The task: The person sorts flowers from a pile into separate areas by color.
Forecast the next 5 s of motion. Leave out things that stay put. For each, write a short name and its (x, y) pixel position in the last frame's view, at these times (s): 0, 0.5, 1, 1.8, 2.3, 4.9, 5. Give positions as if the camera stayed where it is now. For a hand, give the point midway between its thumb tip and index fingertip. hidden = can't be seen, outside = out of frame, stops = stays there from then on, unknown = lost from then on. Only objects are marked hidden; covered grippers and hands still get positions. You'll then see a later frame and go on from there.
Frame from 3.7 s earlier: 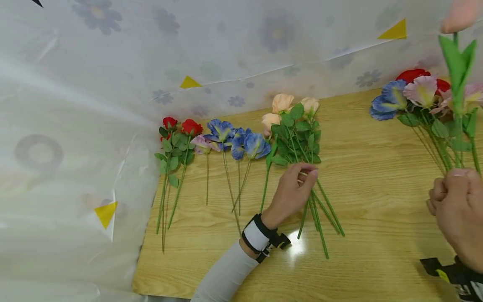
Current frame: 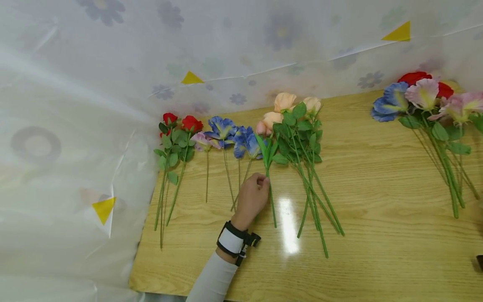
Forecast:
pink tulip: hidden hidden (482, 92) (313, 137) (294, 135) (271, 163) (271, 163)
left hand: (270, 179) (271, 177) (285, 172) (333, 164) (309, 165) (275, 174) (274, 173)

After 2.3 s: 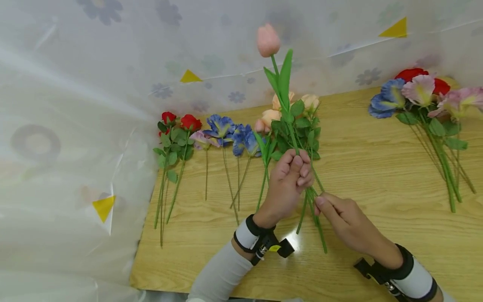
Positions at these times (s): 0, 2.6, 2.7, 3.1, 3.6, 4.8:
pink tulip: (291, 132) (270, 160) (270, 160) (267, 156) stops
pink-purple iris: (459, 108) hidden hidden hidden (463, 57) (266, 112)
left hand: (306, 161) (273, 171) (273, 170) (273, 165) (275, 162) (297, 167)

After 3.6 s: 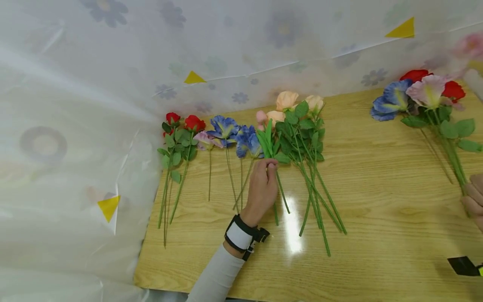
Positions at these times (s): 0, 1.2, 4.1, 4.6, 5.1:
pink-purple iris: (472, 59) (268, 115) (209, 154) stops
pink-purple iris: (429, 97) (429, 97) hidden (417, 58) (281, 81)
left hand: (278, 163) (301, 170) (206, 173) (202, 160) (287, 169)
right hand: outside (316, 196) unknown

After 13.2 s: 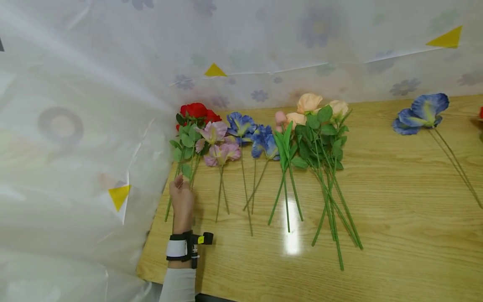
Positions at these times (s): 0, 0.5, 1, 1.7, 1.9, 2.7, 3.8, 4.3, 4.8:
red rose: hidden hidden hidden (343, 109) (337, 113) (234, 104) (192, 161) stops
left hand: (185, 178) (187, 166) (216, 156) (338, 171) (350, 171) (244, 155) (193, 180) (189, 177) (195, 164)

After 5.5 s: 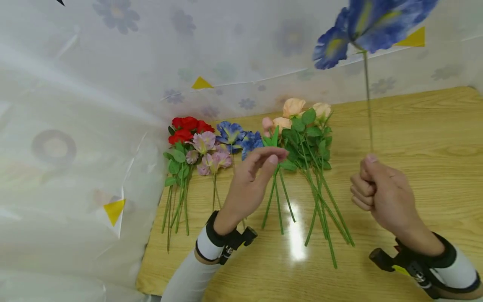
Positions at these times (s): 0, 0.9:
blue iris: (364, 35) (259, 57)
left hand: (281, 156) (300, 145)
right hand: (376, 175) (311, 184)

